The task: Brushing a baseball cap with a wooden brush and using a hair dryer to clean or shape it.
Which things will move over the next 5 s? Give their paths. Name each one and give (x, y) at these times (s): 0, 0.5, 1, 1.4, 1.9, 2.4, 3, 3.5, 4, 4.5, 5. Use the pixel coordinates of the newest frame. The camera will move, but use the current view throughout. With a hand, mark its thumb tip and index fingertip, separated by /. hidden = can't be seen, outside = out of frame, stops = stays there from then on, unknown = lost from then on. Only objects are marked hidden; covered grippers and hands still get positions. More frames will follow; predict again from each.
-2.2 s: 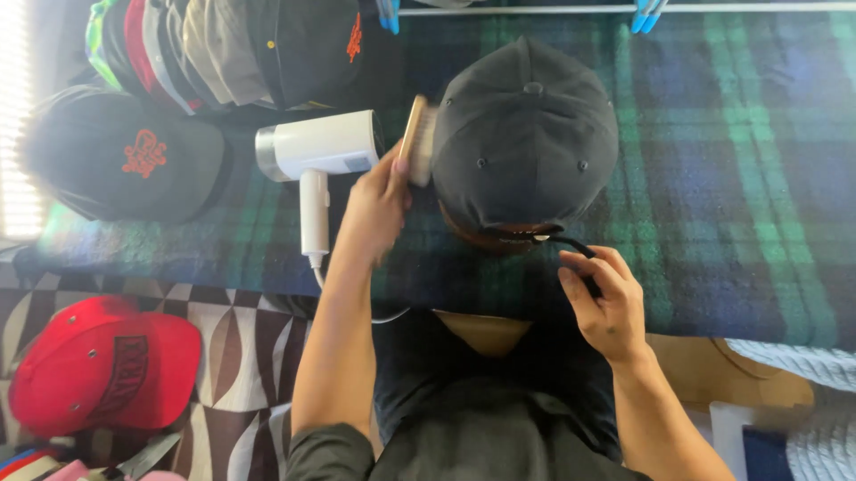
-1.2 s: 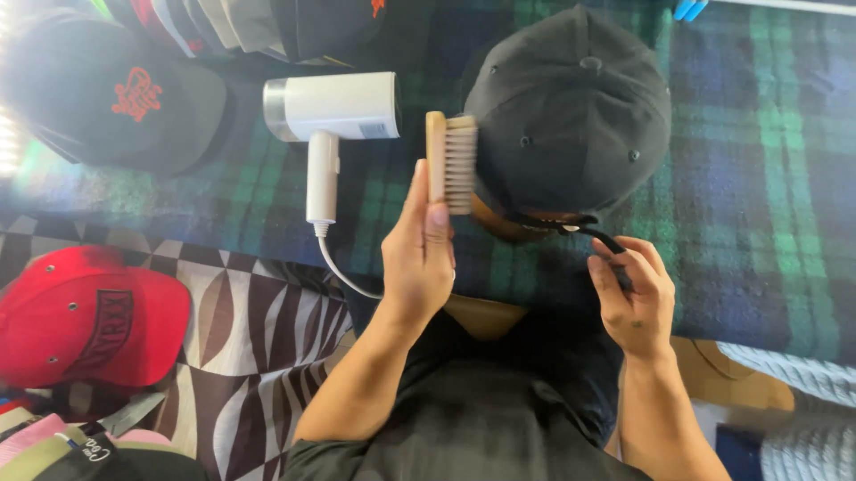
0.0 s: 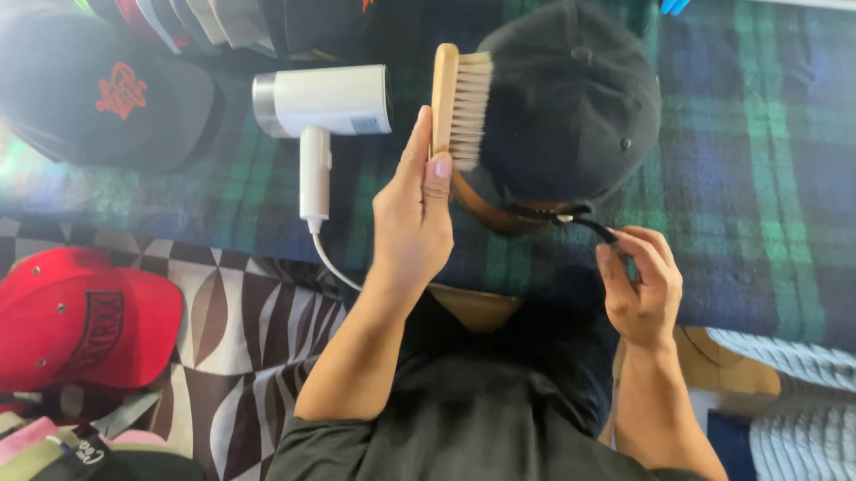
wooden brush with pale bristles: (455, 123) (451, 202) (643, 99) (569, 168) (661, 176) (680, 150) (712, 55) (649, 177) (662, 202) (634, 207) (717, 127)
left hand: (431, 160)/(421, 114) (493, 253)/(424, 199) (473, 206)/(451, 161) (403, 176)/(409, 138) (455, 163)/(441, 110) (454, 151)/(440, 106) (443, 126)/(461, 85) (433, 123)/(458, 80) (435, 124)/(458, 81) (436, 127)/(459, 85) (439, 126)/(452, 90)
right hand: (605, 246)/(614, 238) (493, 308)/(509, 252) (693, 165)/(710, 109) (596, 262)/(600, 268) (670, 226)/(665, 205) (690, 225)/(705, 181) (738, 113)/(748, 75) (639, 241)/(648, 207) (639, 260)/(659, 230) (626, 259)/(630, 239) (700, 214)/(717, 187)

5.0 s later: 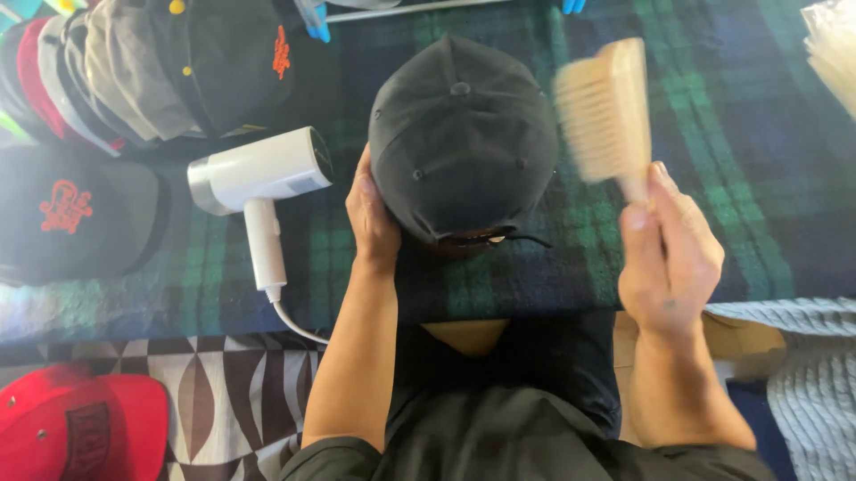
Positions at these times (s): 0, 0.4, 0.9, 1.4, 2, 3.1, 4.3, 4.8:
wooden brush with pale bristles: (615, 131) (588, 79) (561, 148) (572, 213) (593, 94) (564, 91) (417, 195) (332, 173)
left hand: (362, 181)/(373, 141) (364, 184)/(376, 151) (377, 181)/(391, 152) (381, 183)/(396, 153) (378, 180)/(399, 151) (371, 184)/(386, 148) (430, 275)/(390, 208) (352, 218)/(313, 172)
right hand: (623, 214)/(631, 186) (621, 136)/(610, 112) (592, 217)/(587, 183) (585, 278)/(598, 236) (621, 152)/(610, 123) (614, 111)/(595, 92) (502, 310)/(500, 291) (623, 205)/(619, 196)

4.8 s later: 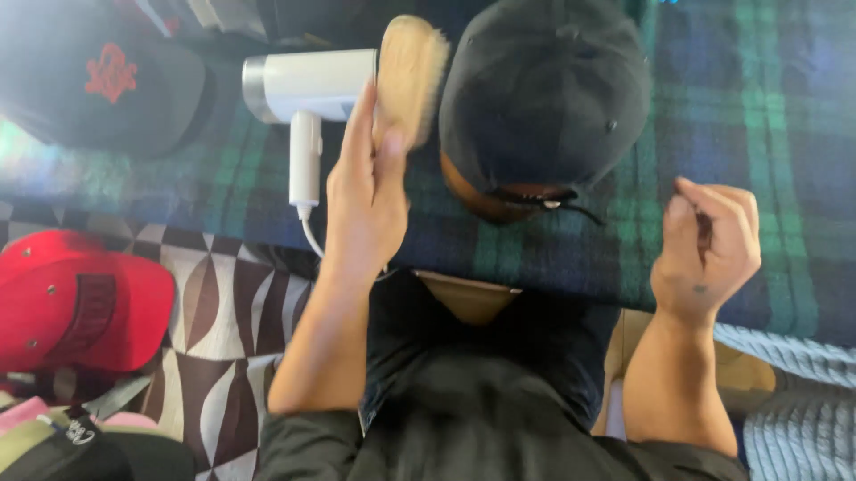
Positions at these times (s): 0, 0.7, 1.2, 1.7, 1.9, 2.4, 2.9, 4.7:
wooden brush with pale bristles: (405, 94) (449, 148) (517, 246) (670, 104) (642, 142) hidden hidden hidden
white handheld dryer / steamer: (310, 91) (310, 91) (310, 91) (310, 91) (310, 91) (310, 91) (310, 91) (511, 15)
left hand: (415, 145)/(384, 89) (425, 188)/(400, 143) (521, 295)/(466, 232) (447, 156)/(436, 115) (434, 84)/(432, 38) (449, 72)/(473, 29) (355, 92)/(329, 80) (432, 24)/(416, 9)
right hand: (679, 200)/(676, 191) (643, 144)/(629, 129) (525, 318)/(535, 280) (670, 170)/(669, 136) (643, 161)/(660, 132) (645, 70)/(601, 17) (696, 53)/(631, 22) (628, 40)/(597, 9)

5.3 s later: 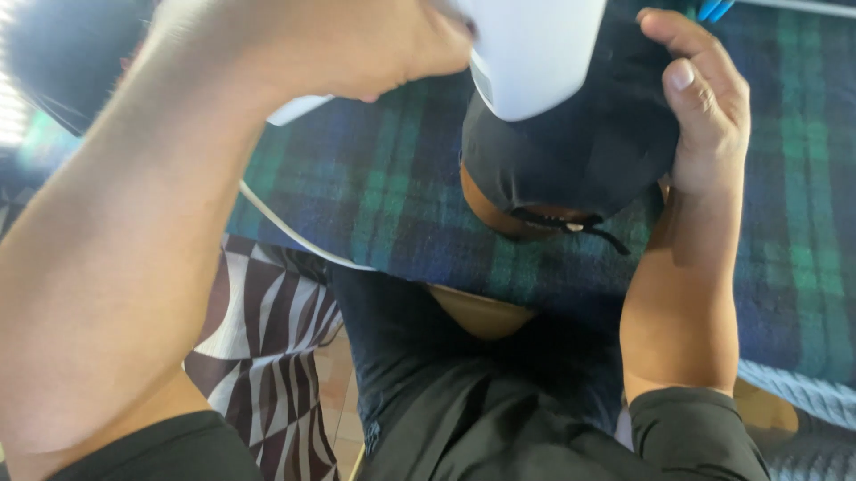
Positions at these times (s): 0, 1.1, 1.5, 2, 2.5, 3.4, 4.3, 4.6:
white handheld dryer / steamer: (532, 47) (386, 179) (398, 200) (383, 139) (395, 157) (382, 147) (532, 21) (594, 6)
left hand: (422, 35)/(371, 59) (412, 214)/(406, 186) (424, 238)/(417, 208) (415, 198)/(400, 168) (406, 196)/(391, 163) (390, 187)/(396, 174) (442, 83)/(424, 48) (487, 32)/(479, 27)

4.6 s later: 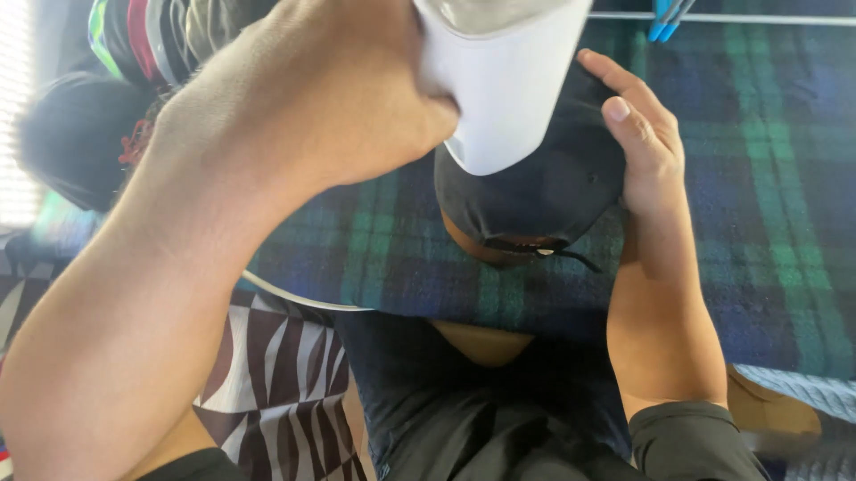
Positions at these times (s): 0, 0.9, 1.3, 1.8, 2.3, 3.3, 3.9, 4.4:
white handheld dryer / steamer: (502, 67) (523, 79) (553, 80) (633, 100) (655, 169) (388, 219) (388, 250) (353, 146)
left hand: (422, 93)/(419, 87) (435, 114)/(434, 104) (451, 116)/(445, 109) (477, 163)/(458, 148) (519, 209)/(476, 161) (390, 246)/(373, 184) (411, 276)/(380, 243) (369, 203)/(366, 186)
right hand: (610, 99)/(590, 58) (616, 98)/(598, 61) (613, 96)/(578, 73) (627, 103)/(581, 81) (632, 103)/(593, 67) (632, 110)/(592, 64) (628, 106)/(591, 56) (631, 102)/(594, 55)

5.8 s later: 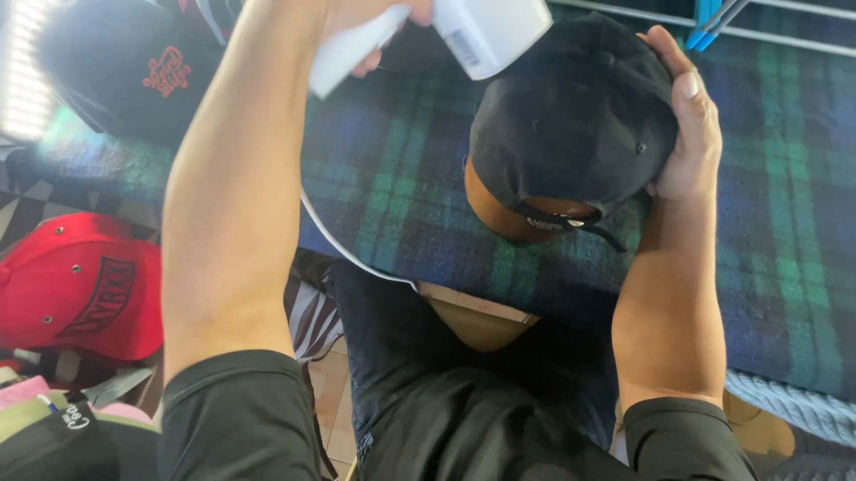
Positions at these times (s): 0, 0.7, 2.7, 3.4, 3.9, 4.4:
white handheld dryer / steamer: (475, 24) (407, 134) (647, 218) (679, 80) (645, 96) hidden
left hand: (413, 35)/(384, 51) (419, 176)/(410, 153) (641, 369)/(642, 297) (527, 196)/(475, 113) stops
right hand: (686, 79)/(653, 35) (693, 78)/(658, 35) (582, 363)/(608, 273) (725, 146)/(760, 75) (725, 147)/(746, 76) unknown

